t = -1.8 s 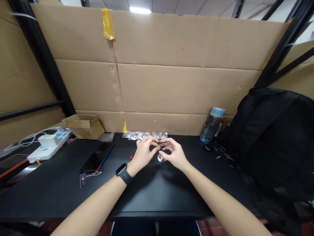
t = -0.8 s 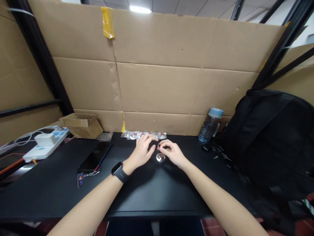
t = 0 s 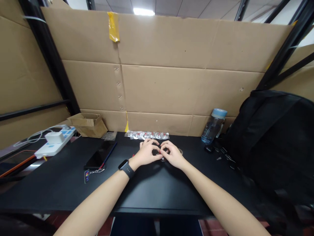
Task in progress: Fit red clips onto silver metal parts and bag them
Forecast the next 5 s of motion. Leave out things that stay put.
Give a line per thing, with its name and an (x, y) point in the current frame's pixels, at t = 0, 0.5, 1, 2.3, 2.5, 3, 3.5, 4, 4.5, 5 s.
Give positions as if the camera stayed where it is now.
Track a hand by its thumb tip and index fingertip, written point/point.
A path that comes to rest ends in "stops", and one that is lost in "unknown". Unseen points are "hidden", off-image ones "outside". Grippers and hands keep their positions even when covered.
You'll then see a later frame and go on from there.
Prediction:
silver metal disc with red clip: (160, 151) (153, 154) stops
small clear plastic bag: (109, 136) (109, 136) (109, 136) (111, 136) (111, 136) (113, 135) (113, 135) (142, 125) (160, 143) (160, 143)
left hand: (162, 156)/(161, 154) (154, 150)/(153, 150) unknown
right hand: (161, 151)/(161, 153) (166, 149)/(164, 145) (169, 147)/(168, 142) (168, 149)/(166, 143) (168, 149)/(166, 144) (167, 150)/(165, 145) (167, 151)/(165, 146) (166, 153)/(164, 149) (165, 158)/(161, 158) (169, 155)/(167, 157)

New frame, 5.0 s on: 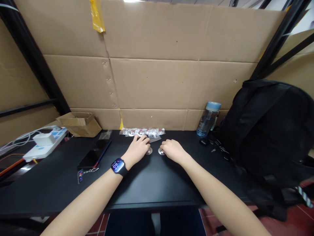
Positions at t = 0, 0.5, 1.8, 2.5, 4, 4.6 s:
silver metal disc with red clip: (161, 151) (163, 150) (158, 143) (156, 148) (154, 152) (165, 144)
silver metal disc with red clip: (149, 151) (151, 147) (154, 143) (154, 148) (153, 152) (164, 144)
left hand: (148, 147)/(148, 149) (147, 146)/(151, 145) (152, 142)/(152, 144) (153, 149)/(152, 150) (149, 147)/(154, 145) (149, 150)/(150, 148)
right hand: (164, 150)/(163, 152) (165, 147)/(165, 149) (161, 142)/(160, 143) (156, 149)/(158, 150) (153, 157)/(150, 149) (163, 151)/(159, 140)

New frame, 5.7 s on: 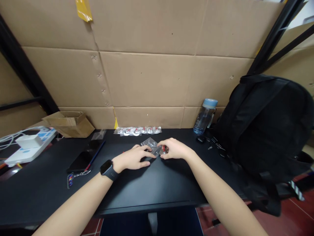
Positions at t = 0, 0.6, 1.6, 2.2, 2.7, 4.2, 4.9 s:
silver metal disc with red clip: (164, 149) (159, 148) (159, 149) (154, 149) (151, 148) (150, 147) (151, 145)
silver metal disc with red clip: (163, 149) (158, 148) (158, 149) (153, 149) (150, 148) (149, 147) (151, 145)
left hand: (150, 163)/(157, 158) (148, 164)/(157, 160) (147, 164)/(156, 160) (147, 164)/(156, 160) (145, 164)/(154, 159) (144, 145)/(147, 141) (146, 146)/(146, 147)
right hand: (163, 157)/(158, 148) (156, 156)/(154, 147) (156, 156)/(160, 152) (158, 152)/(158, 150) (152, 146)/(158, 142) (158, 146)/(152, 144) (155, 144)/(152, 140)

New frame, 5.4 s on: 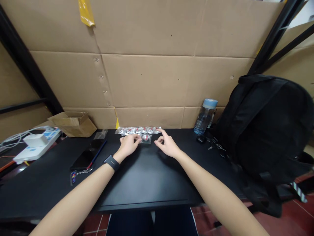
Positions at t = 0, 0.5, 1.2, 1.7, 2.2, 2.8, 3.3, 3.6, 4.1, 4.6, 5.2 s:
small red clip: hidden (125, 155) (129, 154) (134, 151) (139, 145) (141, 143) (145, 140) (149, 141) (150, 141) (150, 141) (149, 145)
silver metal disc: hidden hidden (167, 147) (167, 147) (168, 147) (165, 146) (154, 142) (150, 141) (149, 141) (149, 141) (152, 143)
left hand: (141, 139)/(140, 141) (138, 131)/(134, 133) (127, 154)/(128, 153) (133, 151)/(133, 152) (139, 145)/(138, 146) (142, 143)/(142, 141) (144, 140)/(145, 141) (147, 141)/(147, 142) (147, 142)/(149, 142) (147, 141)/(148, 141) (150, 153)/(151, 139)
right hand: (156, 143)/(156, 131) (164, 141)/(163, 130) (169, 150)/(164, 142) (169, 151)/(164, 143) (174, 153)/(164, 146) (171, 151)/(160, 143) (155, 149)/(152, 137) (151, 149)/(150, 136) (149, 150)/(152, 137) (151, 143)/(150, 141) (152, 145)/(153, 146)

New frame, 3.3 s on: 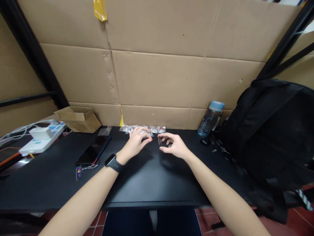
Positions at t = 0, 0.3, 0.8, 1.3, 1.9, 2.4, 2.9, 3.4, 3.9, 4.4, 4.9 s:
small red clip: (151, 139) (156, 140) (156, 140) (156, 141) (155, 144) (157, 144) (158, 150) stops
silver metal disc: (160, 142) (157, 140) (156, 140) (155, 140) (158, 142) (154, 145) (157, 153) stops
small red clip: hidden hidden hidden hidden hidden hidden (138, 147) (141, 146) (144, 144) (147, 143) (147, 143)
left hand: (151, 139)/(151, 140) (154, 140)/(154, 141) (154, 141)/(155, 141) (153, 140)/(154, 140) (156, 152)/(158, 138) (156, 152)/(155, 142) (137, 150)/(140, 147) (138, 148)/(139, 150) (146, 144)/(146, 145) stops
right hand: (162, 148)/(159, 137) (158, 148)/(157, 135) (156, 149)/(159, 136) (158, 143)/(157, 140) (159, 144)/(159, 145) (160, 144)/(161, 145) (163, 149)/(162, 150) (174, 153)/(168, 146) (174, 155)/(167, 147) (172, 156)/(168, 150) (176, 158)/(168, 152)

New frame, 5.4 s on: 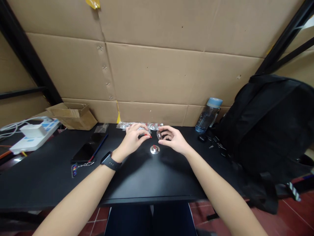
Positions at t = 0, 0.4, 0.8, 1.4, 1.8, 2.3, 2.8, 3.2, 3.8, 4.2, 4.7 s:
small red clip: (150, 136) (153, 138) (154, 138) (151, 137) (153, 138) (154, 139) (158, 140) (165, 138) (169, 143) stops
silver metal disc: (159, 135) (155, 136) (156, 138) (155, 138) (156, 138) (157, 139) (155, 141) (163, 139) (167, 146) stops
small clear plastic bag: (102, 128) (102, 128) (102, 128) (102, 128) (102, 128) (102, 128) (102, 128) (102, 128) (115, 115) (166, 135) (166, 135)
left hand: (149, 136)/(149, 137) (153, 136)/(153, 137) (154, 137)/(154, 138) (152, 138)/(153, 138) (153, 138)/(154, 139) (156, 147)/(158, 135) (158, 148)/(156, 137) (136, 131)/(134, 125) (121, 124)/(123, 118) (148, 145)/(157, 144) (155, 149)/(156, 150)
right hand: (160, 143)/(159, 130) (157, 146)/(157, 130) (156, 147)/(157, 133) (156, 143)/(158, 135) (157, 139)/(156, 142) (157, 140)/(158, 142) (159, 139)/(161, 142) (166, 137)/(167, 139) (169, 143)/(170, 144) (170, 144)/(171, 145) (172, 147)/(167, 148)

